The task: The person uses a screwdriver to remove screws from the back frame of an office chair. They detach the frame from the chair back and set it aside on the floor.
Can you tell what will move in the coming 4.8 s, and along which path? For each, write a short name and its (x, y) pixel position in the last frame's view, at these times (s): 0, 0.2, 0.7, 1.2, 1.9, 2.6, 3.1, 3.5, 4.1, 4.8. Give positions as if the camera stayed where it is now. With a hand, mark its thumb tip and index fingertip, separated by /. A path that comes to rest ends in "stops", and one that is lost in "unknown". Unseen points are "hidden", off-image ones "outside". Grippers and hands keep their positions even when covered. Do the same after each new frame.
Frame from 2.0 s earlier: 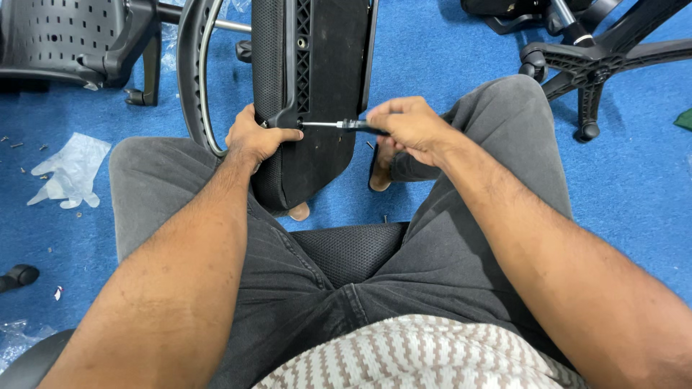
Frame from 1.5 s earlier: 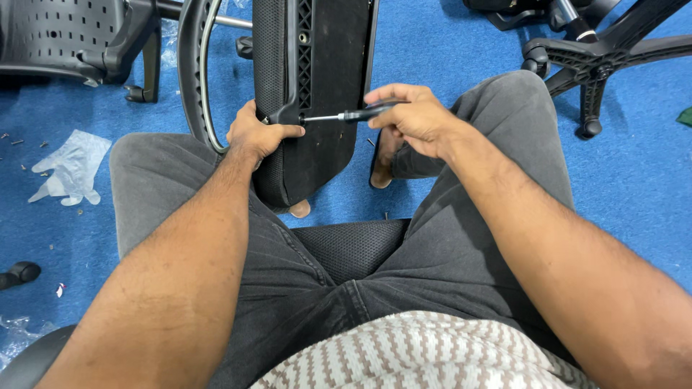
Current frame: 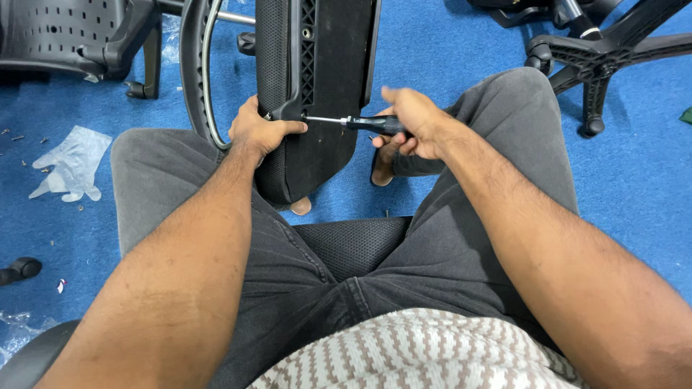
black-handled screwdriver: (357, 122) (356, 113) (358, 119) (358, 118) (358, 123) (358, 122) (357, 128) (380, 119) (358, 115) (365, 107)
black padded chair seat: (316, 99) (316, 99) (317, 99) (317, 99) (316, 101) (317, 100) (317, 99) (320, 97) (324, 95) (322, 125)
black loop armrest frame with silver trim: (235, 65) (235, 64) (235, 64) (236, 64) (236, 67) (235, 66) (235, 65) (240, 65) (258, 78) (262, 84)
left hand: (303, 130)/(269, 104) (303, 130)/(269, 104) (304, 130)/(269, 103) (303, 130)/(270, 102) (303, 130)/(270, 102) (303, 131)/(269, 104) (304, 130)/(267, 102) (312, 131)/(265, 97) (335, 137)/(291, 118) (329, 129)/(300, 118)
right hand: (376, 98)/(369, 122) (379, 106)/(382, 105) (375, 106)/(380, 114) (378, 108)/(380, 105) (376, 110)/(371, 123) (374, 109)/(375, 113) (370, 138)/(372, 126) (376, 144)/(378, 147) (335, 132)/(337, 132) (335, 121)/(338, 127)

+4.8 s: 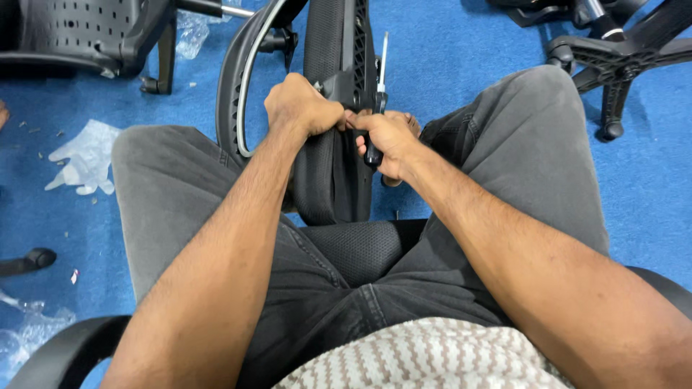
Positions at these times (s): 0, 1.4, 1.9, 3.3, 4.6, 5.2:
black-handled screwdriver: (379, 100) (388, 84) (382, 74) (381, 76) (359, 143) (385, 141)
black loop armrest frame with silver trim: (276, 76) (264, 77) (264, 78) (265, 79) (274, 74) (291, 66)
left hand: (342, 122)/(313, 112) (308, 89)/(288, 92) (309, 88)/(286, 89) (308, 88)/(285, 89) (304, 85)/(303, 73) (233, 82)/(231, 107)
right hand: (348, 115)/(351, 121) (387, 70)/(393, 70) (389, 52)/(395, 60) (400, 52)/(409, 40) (322, 63)/(340, 95) (360, 59)/(362, 95)

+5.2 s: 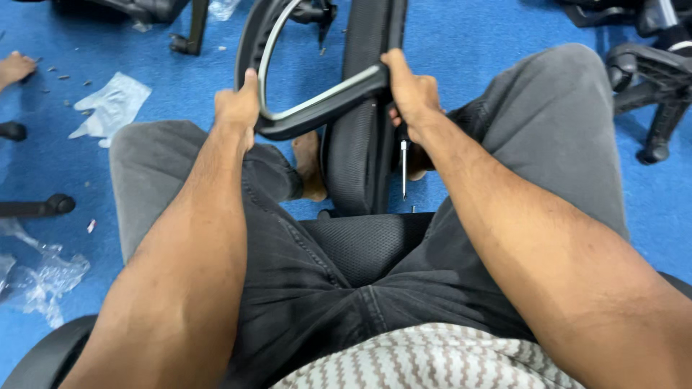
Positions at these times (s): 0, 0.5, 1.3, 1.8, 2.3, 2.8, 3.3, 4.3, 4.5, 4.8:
black-handled screwdriver: (404, 140) (391, 157) (409, 119) (410, 118) (415, 121) (445, 112) (452, 170) (446, 156) (467, 148) (514, 133)
black loop armrest frame with silver trim: (314, 54) (328, 47) (342, 30) (335, 27) (332, 28) (326, 24) (332, 44) (435, 97) (452, 85) (533, 41)
small metal screw: hidden hidden hidden (430, 33) (427, 36) (466, 42) hidden hidden hidden hidden
left hand: (253, 66)/(249, 91) (259, 25)/(267, 58) (251, 42)/(270, 58) (255, 56)/(271, 67) (254, 56)/(272, 67) (249, 53)/(267, 65) (259, 52)/(267, 78) (424, 75)/(410, 83) (442, 61)/(428, 91) (478, 106)/(463, 139)
right hand: (386, 52)/(384, 90) (416, 73)/(396, 100) (453, 41)/(428, 58) (438, 45)/(426, 56) (439, 29)/(433, 33) (476, 41)/(467, 52) (472, 116)/(467, 130) (466, 106)/(468, 114) (493, 100)/(495, 107) (531, 86)/(535, 94)

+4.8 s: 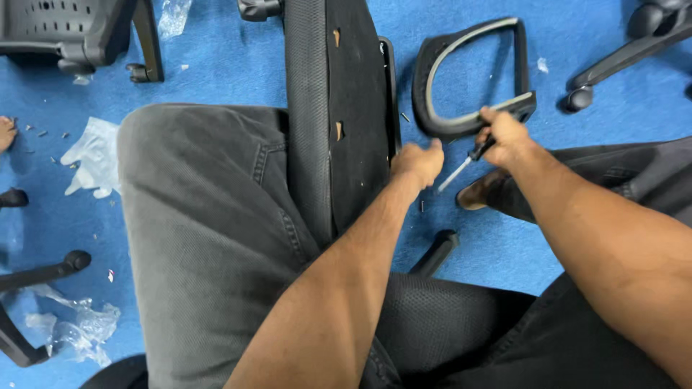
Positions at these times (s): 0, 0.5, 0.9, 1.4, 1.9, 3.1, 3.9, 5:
black-handled screwdriver: (474, 156) (466, 173) (446, 183) (397, 194) (330, 181) (365, 25) (339, 233) (387, 213)
black padded chair seat: (341, 113) (341, 113) (341, 113) (292, 163) (229, 171) (326, 126) (299, 169) (336, 164)
black loop armrest frame with silver trim: (472, 76) (465, 86) (449, 116) (420, 262) stops
black loop armrest frame with silver trim: (390, 95) (390, 95) (390, 95) (334, 158) (276, 181) (294, 121) (306, 77) (345, 61)
left hand: (435, 141)/(429, 172) (430, 151)/(421, 172) (413, 160)/(401, 167) (293, 105)/(207, 97) (231, 133)/(195, 121) (359, 156)/(315, 122) (315, 99)/(270, 99) (356, 72)/(323, 79)
right hand: (480, 111)/(485, 118) (472, 134)/(470, 139) (441, 144)/(440, 148) (378, 141)/(378, 148) (281, 132)/(283, 137) (341, 52)/(382, 32) (318, 243)/(339, 195) (322, 149)/(351, 166)

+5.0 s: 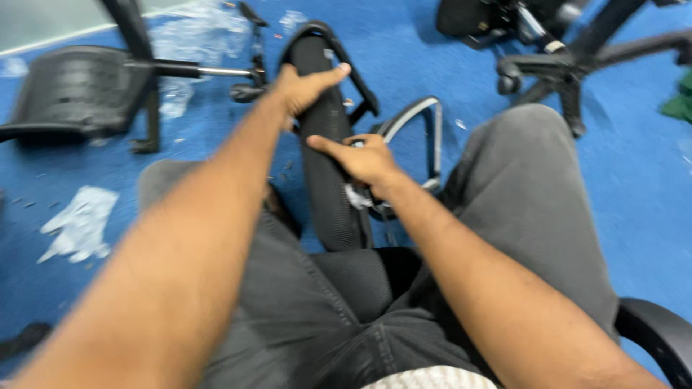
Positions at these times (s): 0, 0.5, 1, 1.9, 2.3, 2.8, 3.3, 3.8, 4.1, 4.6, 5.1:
black-handled screwdriver: (378, 200) (352, 143) (411, 219) (370, 202) (413, 203) (370, 210) (373, 208) (398, 206) (395, 194) (368, 201) (365, 201)
black padded chair seat: (327, 151) (326, 132) (333, 178) (331, 181) (332, 190) (319, 182) (313, 174) (304, 178) (309, 177) (317, 160) (314, 149)
black loop armrest frame with silver trim: (330, 59) (353, 47) (328, 78) (321, 95) (322, 116) (295, 104) (289, 83) (276, 93) (281, 91) (292, 101) (303, 112)
left hand: (342, 71)/(313, 82) (332, 62)/(299, 47) (346, 136)/(293, 114) (346, 198)/(293, 177) (366, 212)/(295, 197) (351, 180)/(301, 197) (330, 142)/(259, 102) (319, 174)/(287, 96) (319, 168)/(291, 94) (341, 210)/(311, 129) (278, 108)/(223, 130)
right hand: (314, 143)/(343, 159) (310, 154)/(350, 141) (348, 182)/(363, 189) (359, 224)/(357, 207) (385, 146)/(380, 150) (334, 135)/(332, 164) (319, 145)/(331, 172) (388, 170)/(382, 160) (383, 148)/(378, 142) (326, 115)/(335, 147) (333, 122)/(344, 149)

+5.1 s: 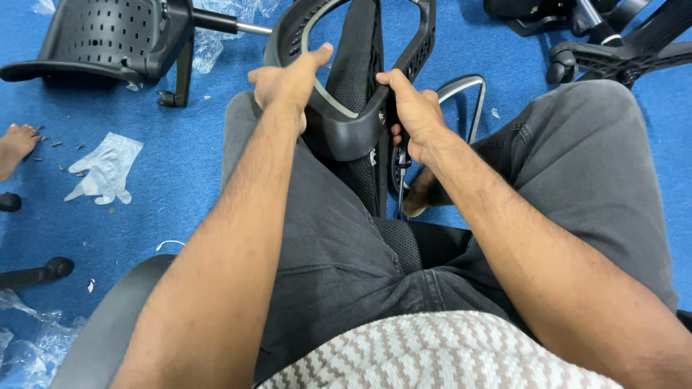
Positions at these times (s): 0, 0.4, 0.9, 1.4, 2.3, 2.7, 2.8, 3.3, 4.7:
black-handled screwdriver: (402, 160) (404, 152) (397, 154) (401, 154) (429, 80) (423, 78) (423, 75) (419, 89) (432, 97)
black padded chair seat: (357, 103) (361, 88) (363, 86) (359, 92) (347, 137) (348, 137) (348, 135) (350, 136) (357, 139)
black loop armrest frame with silver trim: (351, 63) (350, 54) (326, 49) (321, 47) (294, 54) (293, 54) (293, 54) (292, 52) (307, 56)
left hand: (327, 56)/(267, 77) (368, 86)/(294, 103) (362, 78)/(303, 101) (352, 76)/(296, 93) (302, 73)/(277, 89) (302, 72)/(269, 90) (302, 72)/(267, 91) (301, 71)/(268, 90) (315, 87)/(257, 105)
right hand: (382, 75)/(387, 105) (393, 69)/(397, 98) (391, 61)/(385, 94) (395, 74)/(384, 105) (475, 49)/(472, 65) (468, 46)/(466, 60) (468, 42)/(466, 57) (460, 64)/(452, 85) (470, 75)/(454, 88)

